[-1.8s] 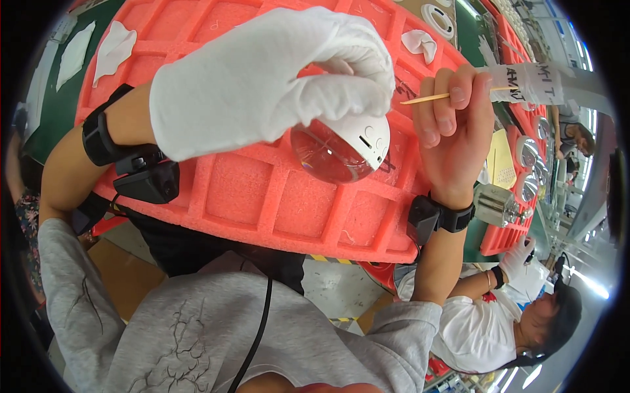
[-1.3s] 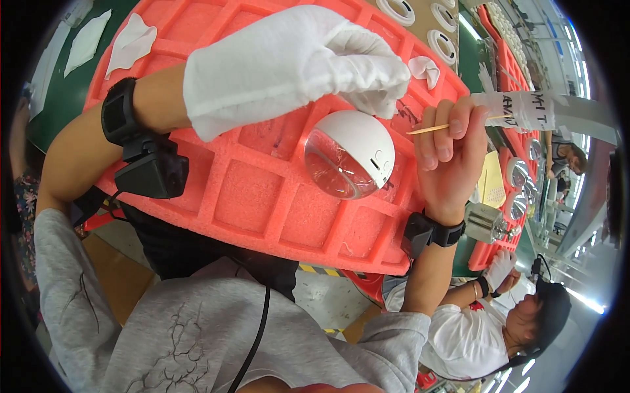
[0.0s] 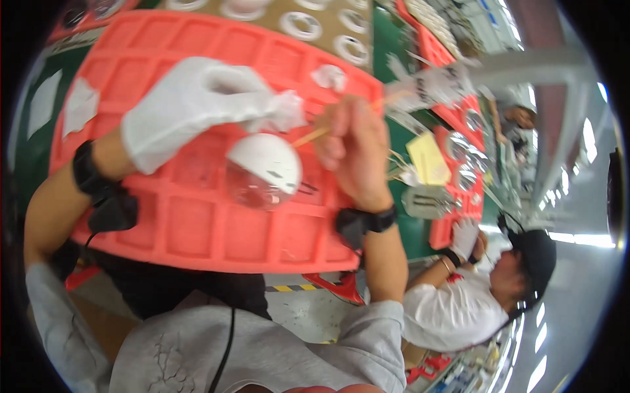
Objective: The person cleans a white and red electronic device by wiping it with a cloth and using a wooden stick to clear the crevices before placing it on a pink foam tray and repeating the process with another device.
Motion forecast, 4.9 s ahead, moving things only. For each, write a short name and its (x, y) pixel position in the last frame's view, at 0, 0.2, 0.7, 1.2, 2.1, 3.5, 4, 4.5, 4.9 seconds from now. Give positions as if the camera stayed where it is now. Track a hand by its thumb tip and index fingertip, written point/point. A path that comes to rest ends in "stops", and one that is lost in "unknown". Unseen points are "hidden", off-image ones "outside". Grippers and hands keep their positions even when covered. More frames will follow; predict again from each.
thin wooden stick: (340, 123) (346, 109) (345, 109) (342, 104) (345, 114) (349, 123) (362, 132) (368, 123) (356, 133)
left hand: (265, 105)/(259, 121) (250, 110)/(242, 122) (244, 107)/(239, 116) (232, 77)/(222, 88) (256, 54)/(275, 106) (251, 55)/(300, 119) (254, 60)/(298, 129) (265, 100)/(298, 137) (242, 215)/(297, 152)
right hand: (364, 97)/(339, 131) (353, 93)/(327, 126) (346, 92)/(319, 128) (337, 90)/(309, 127) (348, 98)/(326, 134) (318, 114)/(323, 98) (329, 107)/(330, 112) (338, 101)/(338, 105) (321, 102)/(328, 91)

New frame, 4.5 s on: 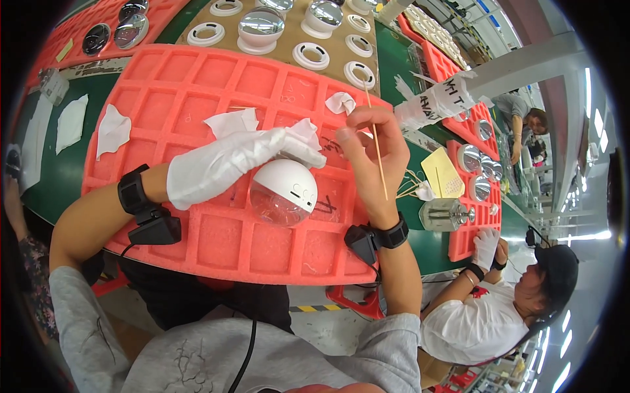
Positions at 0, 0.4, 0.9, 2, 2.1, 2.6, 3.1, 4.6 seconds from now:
white and red spherical device: (283, 193) (283, 193) (287, 190) (290, 201) (287, 198) (293, 200) (299, 203) (299, 203)
thin wooden stick: (377, 145) (368, 156) (362, 131) (389, 122) (381, 117) (388, 123) (390, 120) (302, 189)
left hand: (284, 133)/(316, 163) (268, 233)/(316, 175) (259, 231)/(314, 163) (279, 231)/(310, 184) (275, 231)/(308, 184) (293, 229)/(315, 177) (297, 221)/(316, 186) (296, 222)/(297, 203)
right hand: (349, 128)/(349, 131) (335, 129)/(340, 119) (340, 124)/(341, 107) (380, 113)/(356, 113) (370, 112)/(349, 112) (386, 112)/(368, 98) (393, 109)/(374, 97) (389, 87)/(361, 142)

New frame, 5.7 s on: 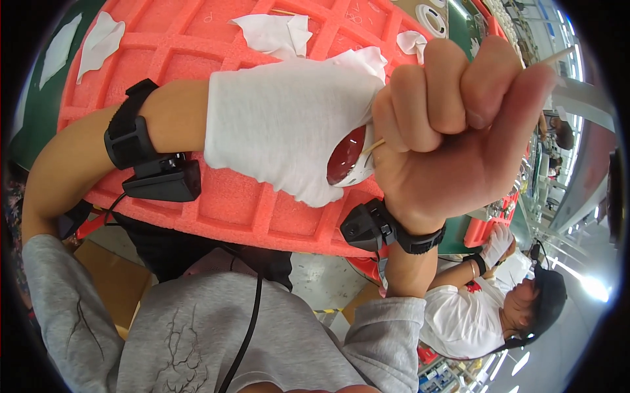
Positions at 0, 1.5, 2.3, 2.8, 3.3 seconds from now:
white and red spherical device: (351, 155) (352, 155) (350, 155) (336, 166) (306, 151)
thin wooden stick: (375, 145) (378, 142) (376, 146) (542, 105) (406, 3)
left hand: (334, 176)/(340, 152) (341, 172)/(345, 147) (353, 173)/(348, 150) (317, 182)/(330, 160) (312, 188)/(330, 151)
right hand: (561, 94)/(485, 135) (525, 55)/(489, 116) (559, 101)/(473, 137) (519, 98)/(452, 154) (387, 47)/(349, 102)

